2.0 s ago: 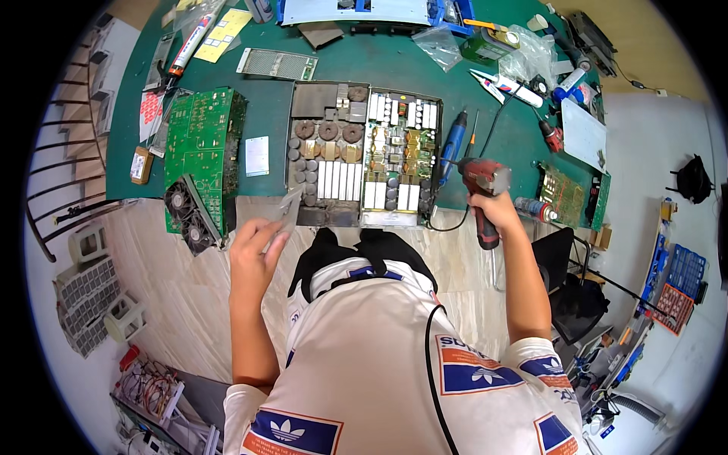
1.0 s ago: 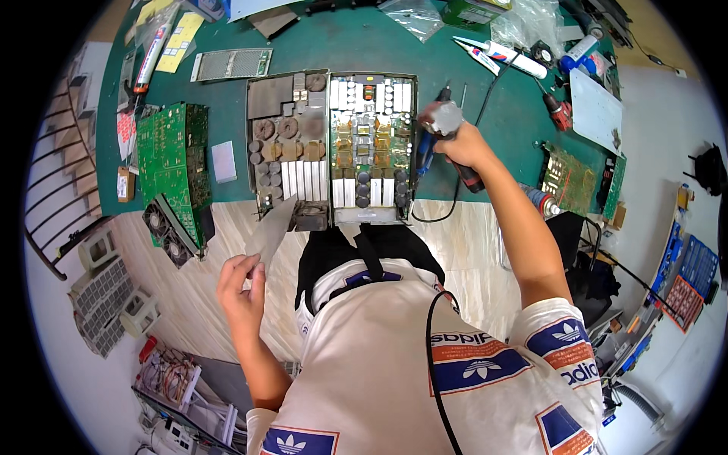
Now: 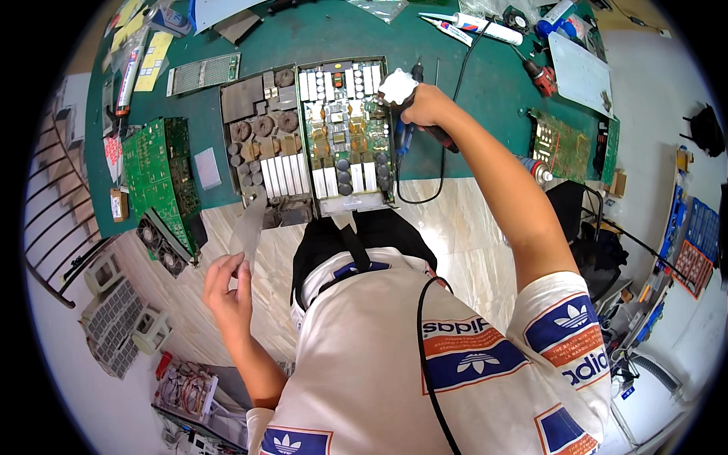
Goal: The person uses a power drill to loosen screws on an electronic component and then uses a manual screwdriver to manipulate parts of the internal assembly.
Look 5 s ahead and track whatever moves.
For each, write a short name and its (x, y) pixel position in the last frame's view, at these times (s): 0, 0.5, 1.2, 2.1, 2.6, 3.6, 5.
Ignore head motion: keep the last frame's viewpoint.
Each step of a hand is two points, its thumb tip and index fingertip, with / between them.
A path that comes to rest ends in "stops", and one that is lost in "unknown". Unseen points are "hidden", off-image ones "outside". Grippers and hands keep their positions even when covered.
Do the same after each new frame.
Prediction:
red and black cordless drill: (403, 96) (406, 89) (416, 96) (425, 99) (436, 167) (454, 164) (384, 98)
small clear plastic bag: (249, 227) (249, 226) (237, 247) (233, 250) (265, 216) (233, 221) (233, 234)
left hand: (243, 263)/(239, 257) (241, 263)/(237, 254) (236, 279)/(231, 272) (235, 281)/(228, 273) (269, 237)/(258, 224) (239, 251)/(233, 242) (238, 268)/(229, 257)
right hand: (407, 116)/(415, 117) (409, 112)/(413, 112) (410, 118)/(416, 117) (417, 123)/(420, 109) (425, 205)/(415, 170) (433, 187)/(432, 166) (380, 120)/(382, 111)

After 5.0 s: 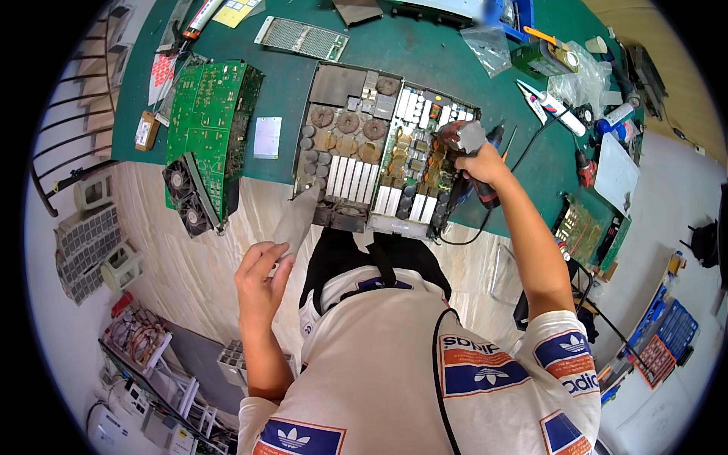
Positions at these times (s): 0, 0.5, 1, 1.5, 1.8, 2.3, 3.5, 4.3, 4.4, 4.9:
small clear plastic bag: (296, 222) (295, 211) (278, 214) stops
left hand: (290, 258)/(284, 245) (287, 248)/(283, 234) (276, 250)/(271, 239) (270, 253)/(266, 241) stops

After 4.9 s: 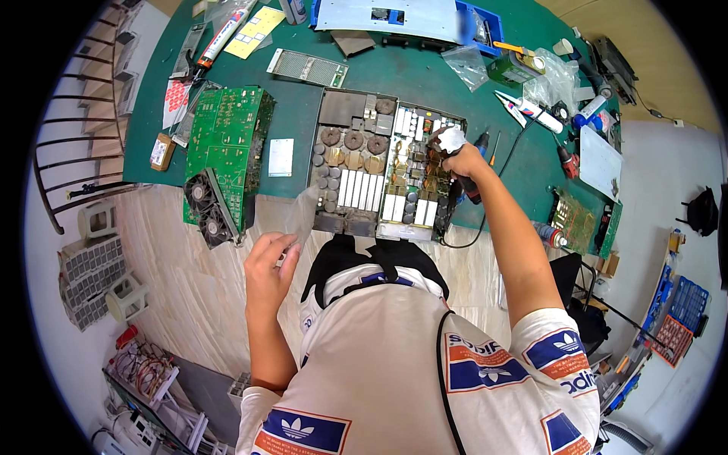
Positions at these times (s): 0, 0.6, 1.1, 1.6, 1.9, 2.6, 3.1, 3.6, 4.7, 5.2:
red and black cordless drill: (450, 146) (453, 146) (453, 146) (481, 164) (482, 208) (477, 198) (427, 144) (422, 143) (421, 142) (409, 141)
small clear plastic bag: (299, 215) (297, 215) (305, 210) (314, 205) (345, 195) (336, 196) (293, 213) (292, 219) (291, 220) (300, 215)
right hand: (444, 165)/(450, 162) (442, 165)/(448, 166) (443, 165)/(448, 165) (466, 183)/(465, 161) (463, 247)/(460, 222) (460, 231)/(455, 204) (418, 164)/(424, 161) (415, 163)/(421, 162) (414, 162)/(421, 162) (405, 161)/(416, 158)

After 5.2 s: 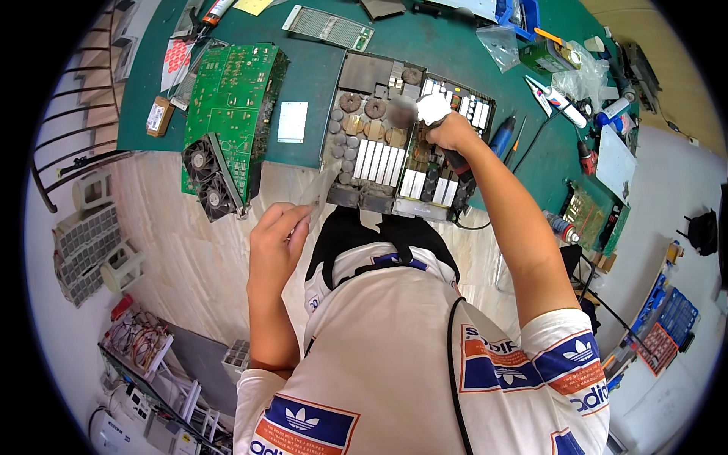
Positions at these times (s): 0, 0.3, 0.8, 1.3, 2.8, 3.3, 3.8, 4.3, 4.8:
red and black cordless drill: (433, 115) (436, 112) (439, 111) (443, 113) (507, 228) (557, 176) (526, 120) (522, 120) (518, 113)
small clear plastic bag: (317, 191) (316, 185) (298, 191) (298, 199) (417, 172) (409, 168) (371, 164) (366, 160) (363, 156)
left hand: (304, 220)/(308, 207) (297, 217)/(306, 203) (291, 218)/(295, 203) (285, 222)/(286, 207) (402, 201)/(401, 177) (393, 198)/(398, 186) (358, 200)/(356, 183) (353, 196)/(350, 180) (354, 194)/(352, 177)
right hand: (428, 136)/(439, 134) (429, 133)/(437, 137) (433, 136)/(441, 134) (435, 136)/(439, 133) (487, 262)/(482, 238) (540, 198)/(537, 176) (515, 134)/(514, 123) (511, 133)/(511, 127) (517, 130)/(518, 121)

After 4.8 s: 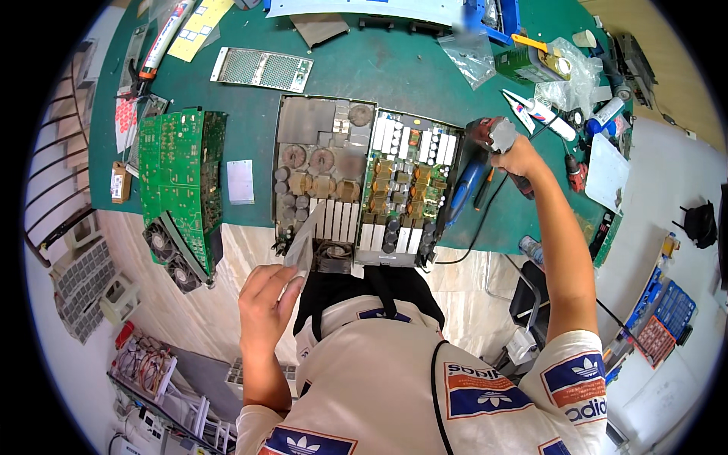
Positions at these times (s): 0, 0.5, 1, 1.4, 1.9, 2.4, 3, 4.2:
red and black cordless drill: (494, 139) (497, 137) (493, 135) (494, 140) (499, 142) (523, 205) (492, 307) (433, 122)
small clear plastic bag: (303, 240) (304, 240) (295, 247) (296, 259) (293, 262) (312, 245) (377, 273) (285, 261)
left hand: (298, 282)/(292, 269) (299, 279)/(294, 266) (289, 290)/(285, 277) (274, 290)/(279, 277) (277, 290)/(279, 277) (313, 262)/(302, 243) (365, 281)/(364, 271) (280, 285)/(273, 272)
right hand: (492, 160)/(494, 147) (489, 157)/(491, 149) (486, 157)/(488, 140) (484, 159)/(486, 149) (486, 161)/(487, 153) (504, 240)/(500, 209) (469, 340)/(464, 315) (423, 145)/(427, 139)

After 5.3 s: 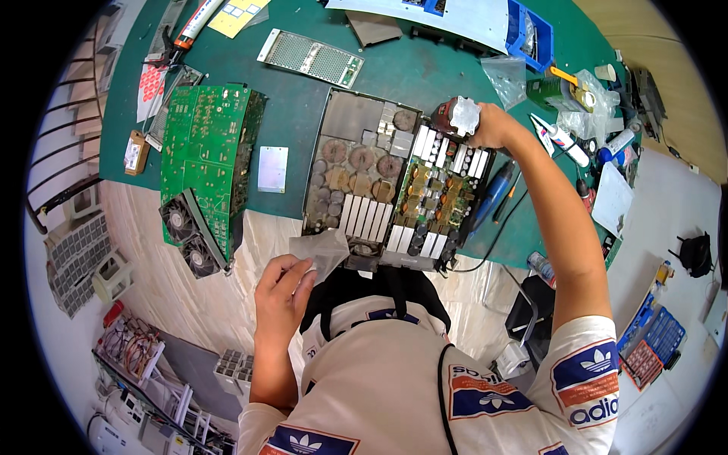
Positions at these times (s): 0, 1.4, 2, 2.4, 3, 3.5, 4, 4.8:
red and black cordless drill: (457, 118) (458, 124) (466, 129) (517, 201) (507, 304) (525, 240) (510, 177) (499, 166)
small clear plastic bag: (321, 251) (310, 256) (311, 255) (332, 238) (414, 256) (371, 233) (366, 233) (350, 239)
left hand: (311, 274)/(307, 261) (302, 278)/(297, 264) (302, 277)/(297, 264) (328, 254)/(321, 237) (397, 267)/(403, 256) (357, 258)/(357, 245) (348, 260)/(349, 246) (331, 261)/(331, 247)
right hand: (470, 141)/(469, 124) (453, 150)/(457, 134) (458, 153)/(461, 134) (498, 233)/(493, 201) (484, 332)/(482, 313) (507, 255)/(512, 239) (498, 192)/(502, 173) (491, 185)/(491, 179)

